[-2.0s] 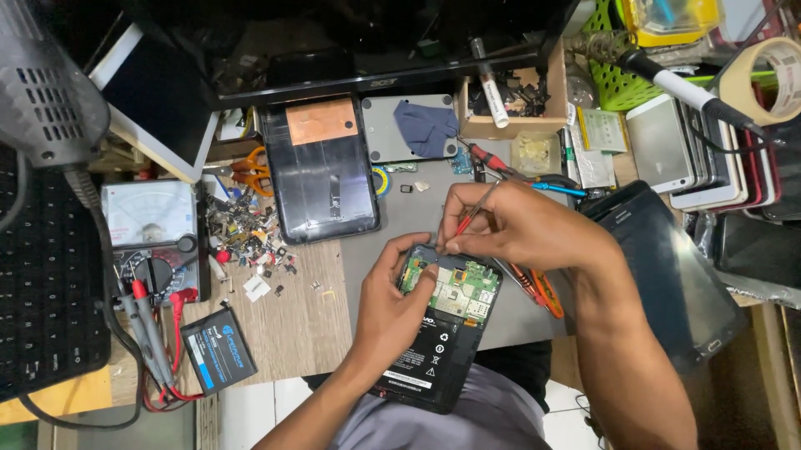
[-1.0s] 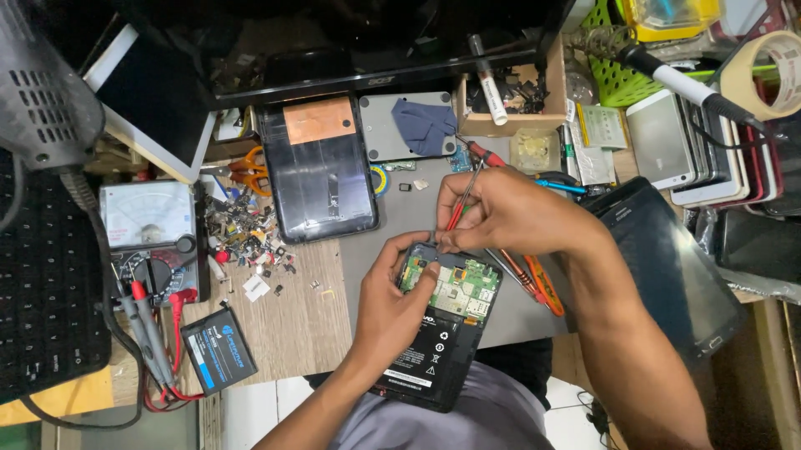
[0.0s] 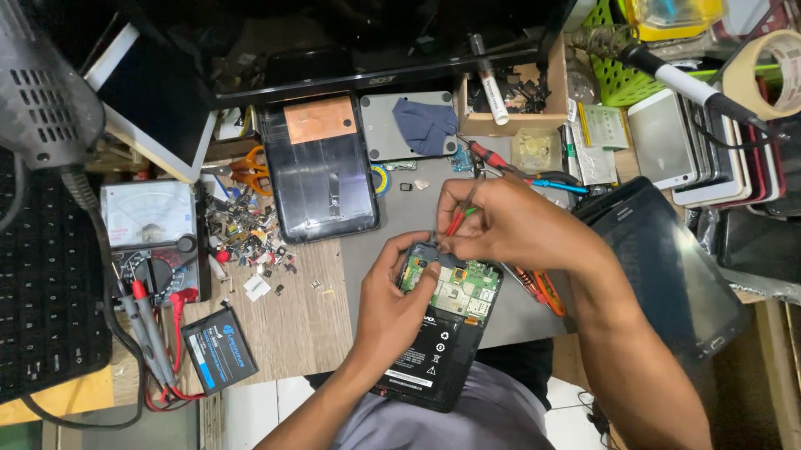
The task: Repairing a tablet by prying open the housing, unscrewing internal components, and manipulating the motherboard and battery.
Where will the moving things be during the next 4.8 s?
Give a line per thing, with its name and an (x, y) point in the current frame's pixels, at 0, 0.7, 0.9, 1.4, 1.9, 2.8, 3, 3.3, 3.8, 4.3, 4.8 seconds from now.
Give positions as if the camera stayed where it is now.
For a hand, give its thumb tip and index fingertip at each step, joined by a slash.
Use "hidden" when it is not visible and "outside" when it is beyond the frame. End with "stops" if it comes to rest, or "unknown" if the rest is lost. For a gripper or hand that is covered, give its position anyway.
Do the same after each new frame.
metal tweezers with red grip: (458, 220) (460, 224) (457, 213) (443, 215) (452, 209) (465, 210) (478, 218) (476, 217) (466, 222) (456, 214) (469, 213)

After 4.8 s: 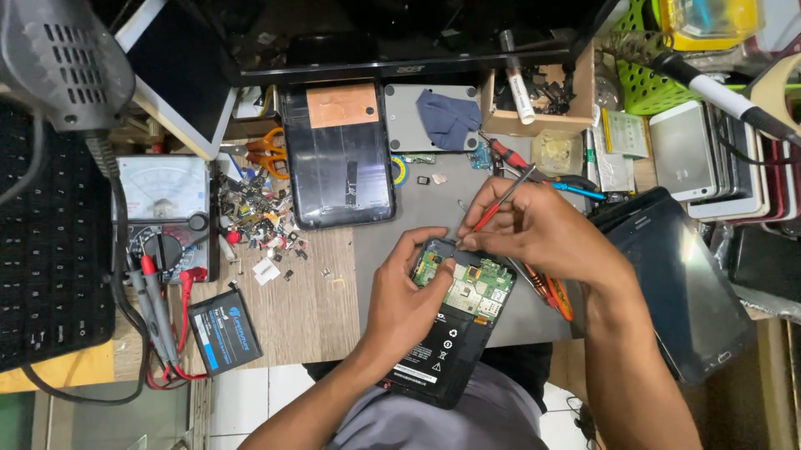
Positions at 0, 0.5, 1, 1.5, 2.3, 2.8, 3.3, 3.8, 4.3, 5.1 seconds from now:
metal tweezers with red grip: (488, 215) (487, 215) (490, 220) (488, 225) (487, 232) (483, 216) (479, 210) (478, 212) (479, 207) (412, 141)
right hand: (471, 250)/(465, 227) (471, 250)/(465, 222) (472, 253)/(465, 232) (475, 255)/(468, 239) (471, 256)/(465, 246) (467, 250)/(460, 238) (465, 248)/(455, 235) (464, 250)/(455, 234) (465, 245)/(456, 230) (386, 174)/(398, 157)

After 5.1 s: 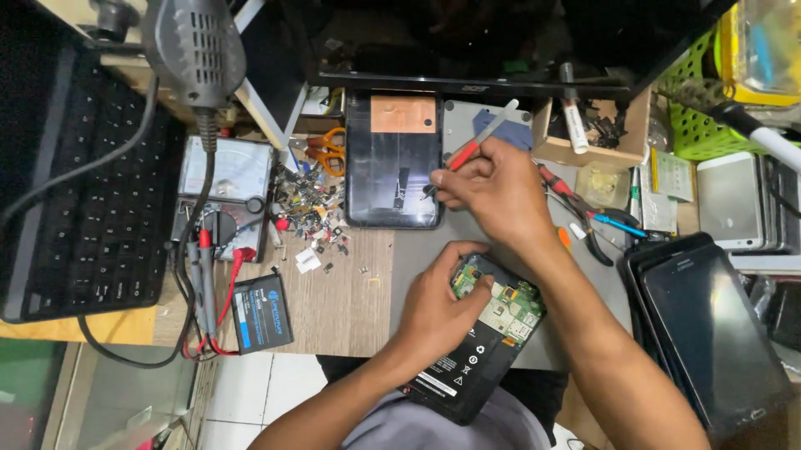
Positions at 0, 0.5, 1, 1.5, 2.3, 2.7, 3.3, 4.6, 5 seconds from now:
metal tweezers with red grip: (466, 154) (566, 209) (537, 255) (512, 252) stops
left hand: (488, 284)/(487, 253) (488, 283)/(492, 256) (487, 281)/(493, 252) (487, 280)/(492, 244) (458, 274)/(484, 246) (462, 265)/(481, 247) (463, 265)/(487, 243) (492, 284)/(490, 238) (490, 285)/(489, 240)
right hand: (436, 181)/(449, 167) (542, 227)/(538, 214) (556, 276)/(554, 260) (496, 289)/(499, 278) (498, 275)/(501, 287) (498, 279)/(503, 289) (499, 281)/(502, 293) (535, 266)/(532, 232) (560, 282)/(553, 256)

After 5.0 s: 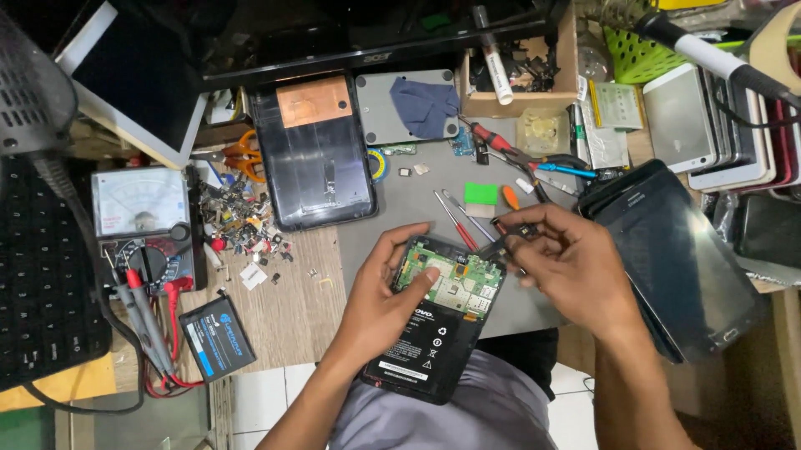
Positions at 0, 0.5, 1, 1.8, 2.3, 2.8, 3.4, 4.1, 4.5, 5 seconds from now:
white tablet with exposed motherboard and battery: (434, 320) (432, 316) (417, 308) (409, 309) (403, 313) (418, 316) (428, 317) (421, 312) (425, 304) (425, 305)
metal tweezers with red grip: (464, 235) (464, 235) (464, 235) (571, 314) (479, 305) (476, 307) (477, 307) (537, 293) (548, 306) (529, 297)
left hand: (434, 269)/(427, 222) (419, 268)/(408, 224) (398, 255)/(386, 218) (400, 256)/(389, 220) (400, 261)/(386, 222) (418, 269)/(405, 221) (424, 271)/(409, 220) (421, 265)/(405, 215) (422, 253)/(410, 215) (430, 258)/(410, 217)
right hand: (511, 249)/(501, 223) (514, 246)/(525, 250) (487, 277)/(489, 259) (530, 302)/(537, 295) (450, 282)/(462, 276) (449, 277)/(467, 276) (457, 277)/(469, 272) (500, 273)/(518, 264) (517, 290)/(515, 264) (501, 292)/(508, 282)

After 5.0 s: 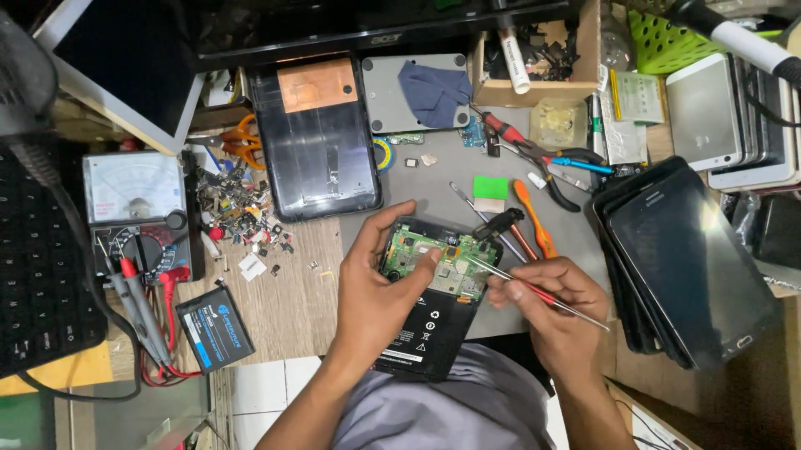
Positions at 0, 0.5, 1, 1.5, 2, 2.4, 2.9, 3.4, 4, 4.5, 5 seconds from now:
white tablet with exposed motherboard and battery: (429, 299) (434, 301) (436, 303) (435, 302) (435, 304) (435, 302) (438, 302) (439, 304) (432, 290) (446, 263) (442, 290)
metal tweezers with red grip: (538, 294) (530, 290) (532, 285) (529, 280) (529, 281) (525, 285) (522, 288) (526, 287) (608, 306) (557, 282) (529, 367)
left hand: (436, 251)/(416, 207) (437, 254)/(417, 212) (439, 258)/(417, 217) (440, 258)/(417, 215) (440, 260)/(419, 215) (445, 265)/(419, 212) (447, 265)/(419, 212) (442, 261)/(422, 211) (420, 241)/(393, 195) (429, 244)/(407, 196) (525, 375)/(404, 194)
right hand: (507, 286)/(515, 277) (500, 285)/(507, 270) (502, 281)/(508, 274) (503, 274)/(517, 281) (502, 273)/(518, 279) (503, 275)/(516, 282) (503, 279)/(518, 286) (504, 274)/(520, 284) (590, 292)/(568, 273) (502, 271)/(528, 270) (476, 346)/(497, 346)

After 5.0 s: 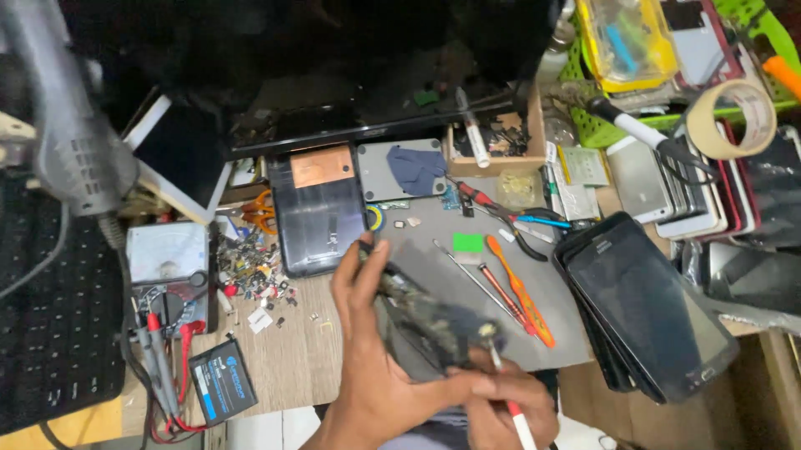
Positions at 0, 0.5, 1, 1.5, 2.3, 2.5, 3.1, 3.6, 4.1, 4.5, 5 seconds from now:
white tablet with exposed motherboard and battery: (423, 328) (375, 323) (363, 331) (388, 336) (354, 304) (353, 309) (332, 338) (326, 338) (327, 338) (339, 329) (357, 325)
metal tweezers with red grip: (512, 405) (515, 352) (458, 311) stops
flat gray box with blue cloth: (402, 169) (402, 169) (402, 169) (402, 169) (402, 169) (402, 169) (393, 171) (392, 170) (385, 177) (394, 198) (398, 217)
left hand: (483, 386)/(383, 244) (344, 322)/(372, 218) (305, 323)/(364, 225) (351, 344)/(420, 251) (300, 306)/(356, 217) (299, 313)/(351, 221) (285, 331)/(345, 237) (280, 324)/(339, 233) (278, 321)/(330, 231) (289, 307)/(342, 221) (313, 299)/(367, 222)
right hand: (462, 386)/(480, 385) (494, 343)/(484, 316) (456, 317)/(464, 318) (485, 309)/(488, 303) (519, 251)/(514, 241) (465, 243)/(460, 202) (419, 201)/(410, 169) (409, 202)/(407, 164) (405, 214)/(402, 173) (400, 234)/(405, 199) (403, 253)/(410, 217)

